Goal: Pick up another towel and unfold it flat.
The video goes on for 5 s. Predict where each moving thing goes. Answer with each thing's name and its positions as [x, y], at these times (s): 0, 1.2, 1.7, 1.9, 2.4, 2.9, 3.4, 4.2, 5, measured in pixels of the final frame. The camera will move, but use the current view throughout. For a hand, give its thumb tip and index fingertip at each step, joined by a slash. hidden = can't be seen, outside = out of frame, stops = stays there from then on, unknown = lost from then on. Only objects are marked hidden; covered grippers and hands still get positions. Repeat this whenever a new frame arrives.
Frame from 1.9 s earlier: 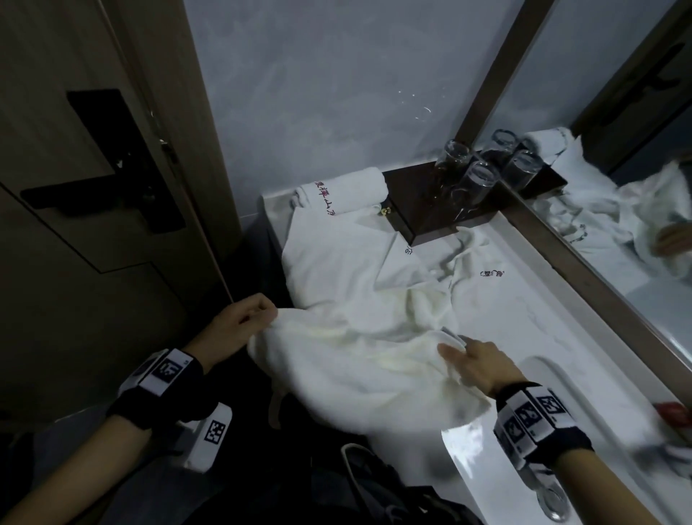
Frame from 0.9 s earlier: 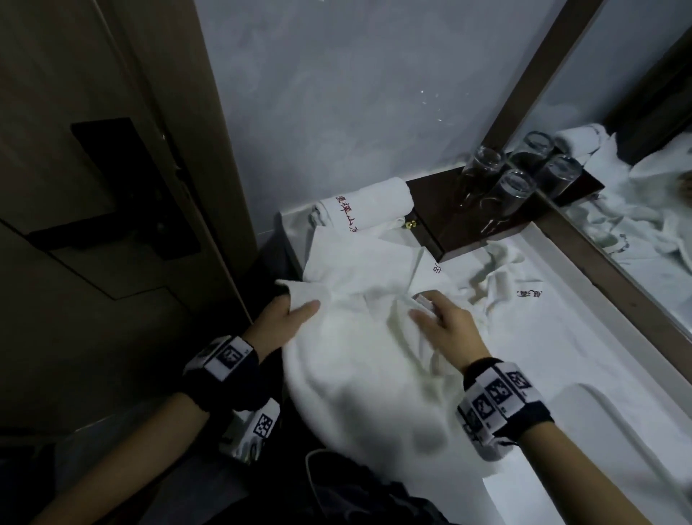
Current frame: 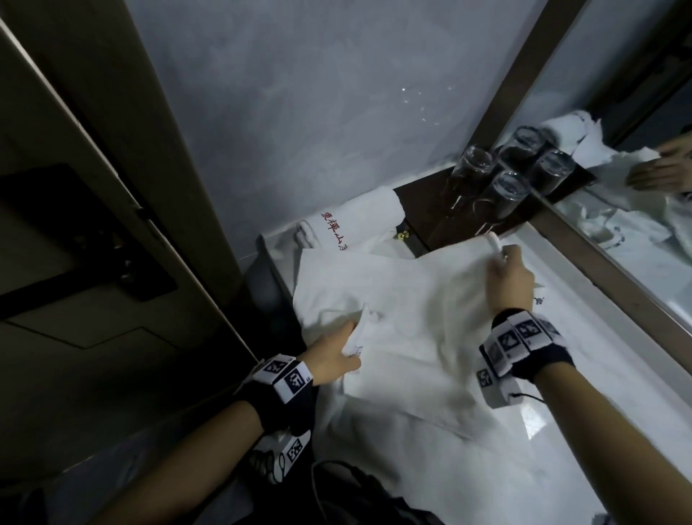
white towel with red logo: [411, 357] [416, 356] [413, 348] [411, 340] [419, 337] [411, 318] [409, 318] [407, 318] [416, 337]
left hand: [361, 357]/[364, 330] [296, 291]/[306, 279] [328, 280]/[324, 268] [329, 275]/[323, 268] [317, 232]/[305, 246] [322, 209]/[307, 211] [311, 237]/[307, 215] [420, 451]/[422, 384] [347, 420]/[373, 395]
right hand: [493, 266]/[498, 259] [507, 268]/[509, 272] [475, 268]/[477, 284] [481, 263]/[480, 278] [527, 244]/[522, 259] [506, 231]/[513, 232] [507, 264]/[518, 246] [495, 422]/[497, 404] [532, 426]/[545, 447]

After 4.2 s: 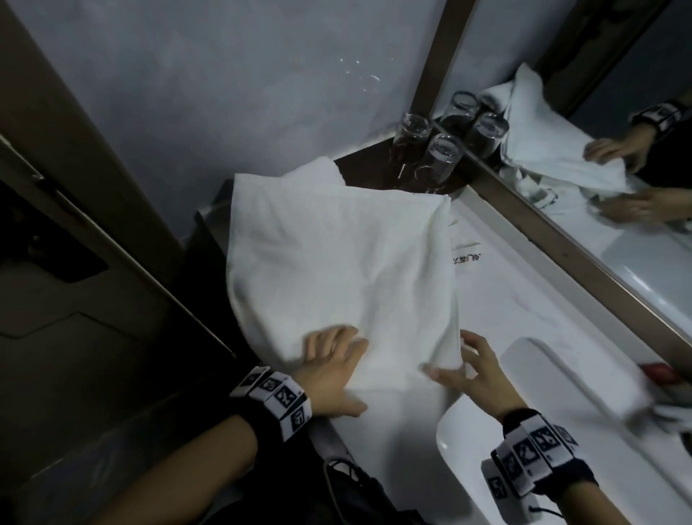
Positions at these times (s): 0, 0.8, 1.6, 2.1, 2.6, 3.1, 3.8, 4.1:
white towel with red logo: [346, 281] [355, 298] [367, 311] [373, 296] [371, 298] [365, 296] [350, 283] [353, 282]
left hand: [361, 405]/[364, 343] [288, 383]/[315, 358] [302, 280]/[324, 270] [371, 222]/[369, 210] [363, 208]/[356, 209] [307, 225]/[295, 223] [243, 186]/[244, 174] [269, 261]/[282, 231]
right hand: [429, 371]/[432, 354] [467, 373]/[479, 391] [457, 256]/[463, 248] [443, 223]/[453, 227] [451, 212]/[455, 223] [479, 228]/[461, 220] [445, 230]/[442, 213] [442, 252]/[444, 222]

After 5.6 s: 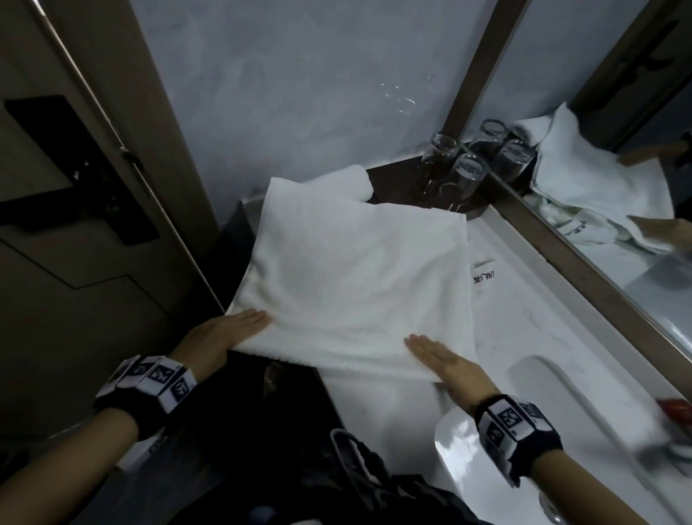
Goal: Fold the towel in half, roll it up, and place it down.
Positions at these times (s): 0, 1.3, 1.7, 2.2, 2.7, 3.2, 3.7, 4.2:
white towel with red logo: [357, 281] [349, 270] [351, 270] [353, 274] [369, 243] [379, 289] [372, 286] [371, 281]
left hand: [222, 337]/[261, 304] [255, 227]/[247, 225] [298, 265]/[302, 254] [297, 326]/[325, 291] [262, 212]/[261, 192] [312, 229]/[325, 193] [336, 322]/[350, 284] [354, 311]/[379, 290]
right hand: [456, 376]/[407, 332] [439, 225]/[454, 227] [407, 260]/[406, 254] [413, 309]/[386, 265] [469, 246]/[474, 236] [463, 306]/[468, 298] [362, 356]/[372, 305] [393, 337]/[389, 313]

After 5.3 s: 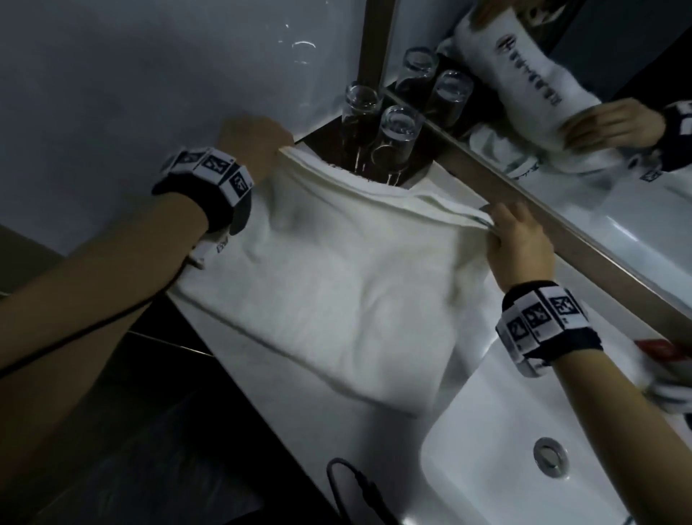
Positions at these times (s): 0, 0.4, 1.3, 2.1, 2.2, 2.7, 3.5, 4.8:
white towel with red logo: [341, 276] [329, 293] [322, 316] [325, 344] [328, 340] [324, 350] [178, 230] [317, 313]
small crumpled white towel: [418, 248] [418, 248] [418, 248] [418, 248] [418, 248] [418, 248] [418, 248] [448, 254]
left hand: [277, 153]/[277, 156] [220, 238]/[255, 207] [207, 287]/[207, 279] [211, 303]/[198, 305] [213, 302]/[208, 303] [215, 339]/[196, 312] [107, 357]/[133, 387] [341, 434]/[367, 396]
right hand: [499, 231]/[489, 214] [456, 324]/[429, 287] [421, 359]/[432, 341] [426, 321]/[439, 326] [429, 322]/[448, 323] [441, 331]/[454, 300] [308, 122]/[334, 133] [453, 288]/[437, 249]

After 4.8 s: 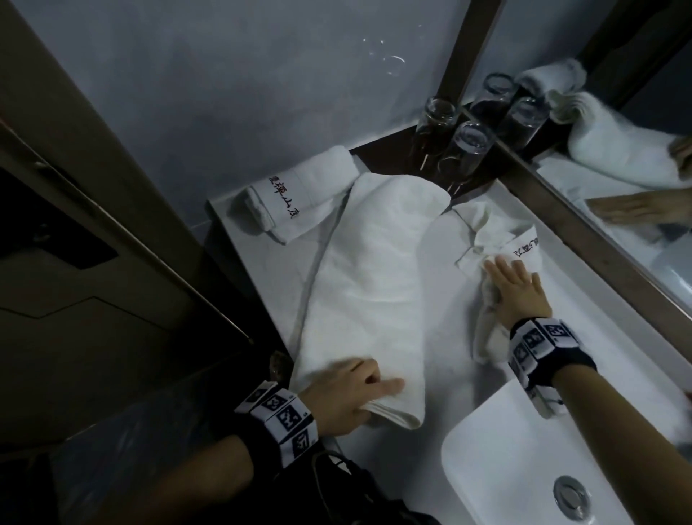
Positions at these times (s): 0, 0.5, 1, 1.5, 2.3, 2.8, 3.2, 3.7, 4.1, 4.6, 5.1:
white towel with red logo: [368, 292] [373, 306] [397, 329] [374, 301] [370, 304] [369, 301] [367, 310] [372, 329] [375, 345] [374, 346] [371, 359]
left hand: [371, 406]/[402, 378] [354, 318]/[370, 282] [380, 370]/[372, 316] [355, 332]/[369, 299] [357, 445]/[374, 386] [362, 388]/[382, 349] [324, 430]/[358, 394] [339, 413]/[337, 392] [333, 409]/[352, 390] [334, 459]/[351, 398] [339, 414]/[347, 401]
right hand: [498, 298]/[488, 259] [397, 281]/[430, 263] [420, 255]/[436, 253] [410, 217]/[426, 195] [375, 413]/[391, 348] [373, 414]/[377, 354] [435, 413]/[383, 381] [409, 395]/[413, 387] [406, 377]/[411, 381] [403, 408]/[409, 378] [413, 424]/[408, 388]

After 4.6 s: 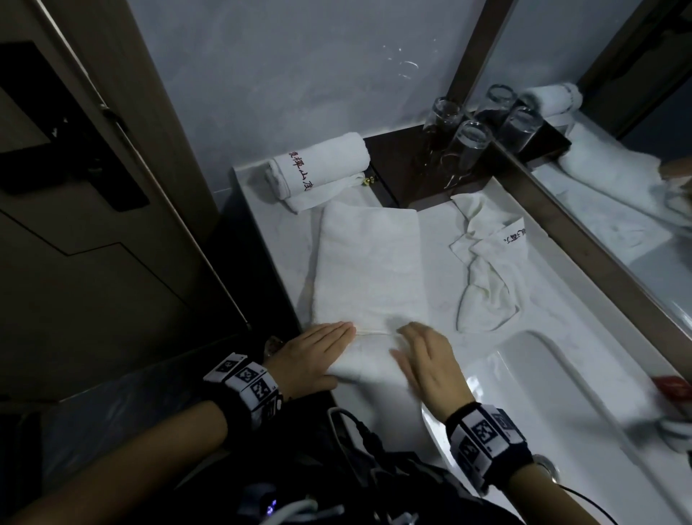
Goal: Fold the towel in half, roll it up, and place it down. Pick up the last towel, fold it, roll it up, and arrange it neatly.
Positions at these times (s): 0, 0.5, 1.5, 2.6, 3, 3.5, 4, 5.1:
white towel with red logo: [370, 298] [366, 309] [364, 297] [348, 287] [349, 280] [343, 214] [337, 189] [341, 189]
left hand: [324, 395]/[345, 344] [333, 352]/[341, 342] [312, 368]/[324, 317] [305, 279]/[291, 284] [310, 265]/[300, 249] [308, 234]/[302, 219] [309, 221]/[302, 201] [368, 247]/[382, 224]
right hand: [391, 350]/[398, 326] [398, 368]/[397, 340] [393, 331]/[393, 313] [389, 261]/[397, 287] [389, 251]/[389, 268] [378, 209]/[381, 206] [369, 186]/[369, 203] [437, 250]/[443, 237]

